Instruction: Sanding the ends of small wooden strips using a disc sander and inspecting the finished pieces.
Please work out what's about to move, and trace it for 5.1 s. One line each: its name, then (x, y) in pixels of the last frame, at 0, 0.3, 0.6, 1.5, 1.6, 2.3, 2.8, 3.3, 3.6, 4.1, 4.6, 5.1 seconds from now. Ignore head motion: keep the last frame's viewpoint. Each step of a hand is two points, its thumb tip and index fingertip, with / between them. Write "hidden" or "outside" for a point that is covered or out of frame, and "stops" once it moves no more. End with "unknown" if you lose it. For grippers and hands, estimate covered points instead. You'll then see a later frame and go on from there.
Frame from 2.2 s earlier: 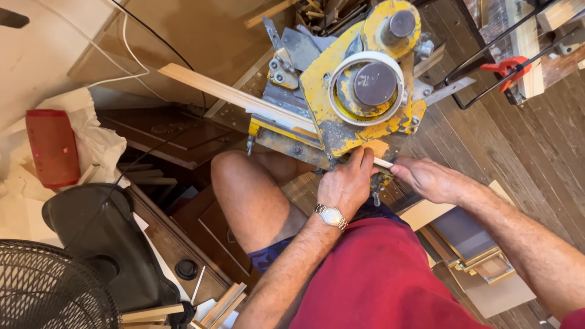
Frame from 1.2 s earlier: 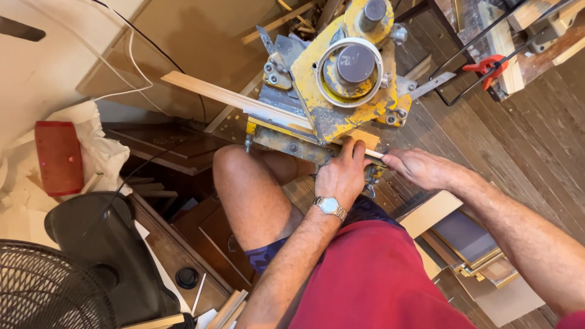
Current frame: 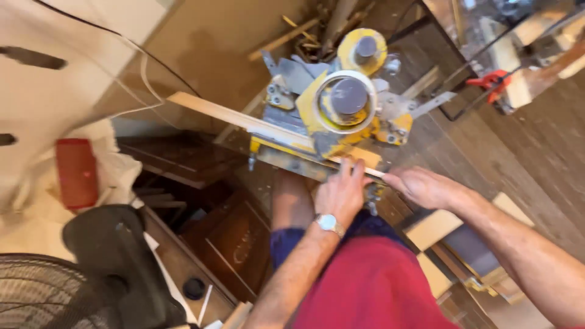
short white wooden moulding strip with gold stripe: (375, 173) (379, 168) (392, 176) (418, 162) (417, 160) (410, 159) (408, 160) (406, 158) stops
left hand: (373, 176)/(365, 160) (373, 176)/(365, 159) (380, 177)/(377, 165) (400, 163)/(402, 150) (398, 162)/(401, 149) (388, 158)/(393, 150) (402, 170)/(393, 148) (400, 187)/(390, 153) (400, 187)/(389, 153) stops
right hand: (388, 173)/(396, 187) (390, 172)/(397, 186) (400, 179)/(408, 191) (431, 175)/(440, 175) (430, 169)/(438, 173) (423, 169)/(435, 179) (420, 167)/(434, 178) (417, 165)/(431, 177) (418, 166)/(430, 178) (412, 160)/(420, 174) stops

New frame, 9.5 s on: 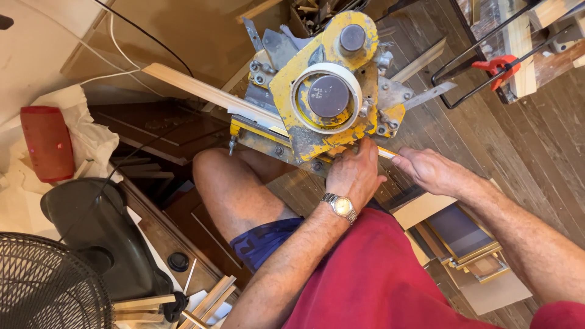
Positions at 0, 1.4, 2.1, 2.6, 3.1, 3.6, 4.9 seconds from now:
short white wooden moulding strip with gold stripe: (386, 154) (384, 155) (408, 183) (392, 218) (379, 231) (361, 228) (364, 218)
left hand: (382, 179)/(368, 145) (384, 181)/(371, 153) (396, 195)/(401, 174) (371, 235)/(385, 218) (359, 250)/(374, 233) (370, 259)/(384, 239) (346, 234)/(348, 211)
right hand: (394, 156)/(406, 170) (395, 157)/(404, 170) (420, 203)/(435, 185) (402, 236)/(426, 217) (389, 245)/(413, 227) (374, 247)/(397, 230) (387, 219)/(402, 201)

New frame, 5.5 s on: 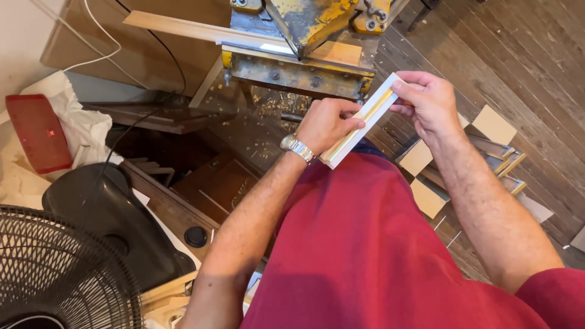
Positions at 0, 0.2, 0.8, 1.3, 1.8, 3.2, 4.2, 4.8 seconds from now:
short white wooden moulding strip with gold stripe: (363, 121) (362, 120) (364, 120) (363, 121) (361, 123) (370, 107) (352, 152) (386, 116)
left hand: (362, 123)/(362, 107) (363, 125)/(361, 107) (362, 126)/(362, 109) (362, 125)/(361, 109) (358, 128)/(358, 112) (371, 130)/(358, 111) (334, 150)/(368, 161) (330, 122)/(343, 125)
right hand: (392, 83)/(397, 75) (391, 83)/(396, 76) (388, 86)/(396, 73) (387, 86)/(397, 70) (383, 88)/(392, 73) (385, 88)/(387, 68) (383, 140)/(354, 109) (430, 102)/(406, 69)

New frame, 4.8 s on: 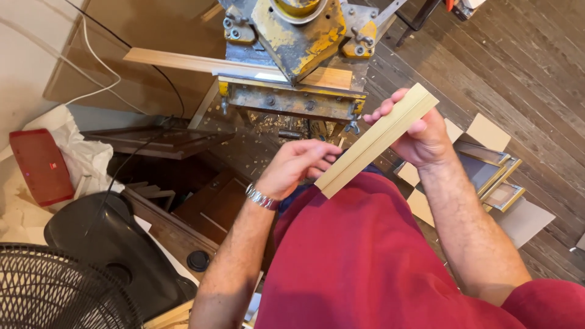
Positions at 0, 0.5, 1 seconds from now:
short white wooden moulding strip with gold stripe: (377, 141) (369, 148) (365, 156)
left hand: (323, 148)/(336, 149) (359, 161)/(363, 162) (364, 166)/(367, 175)
right hand: (417, 127)/(393, 96) (402, 136)/(381, 105) (397, 147)/(377, 115)

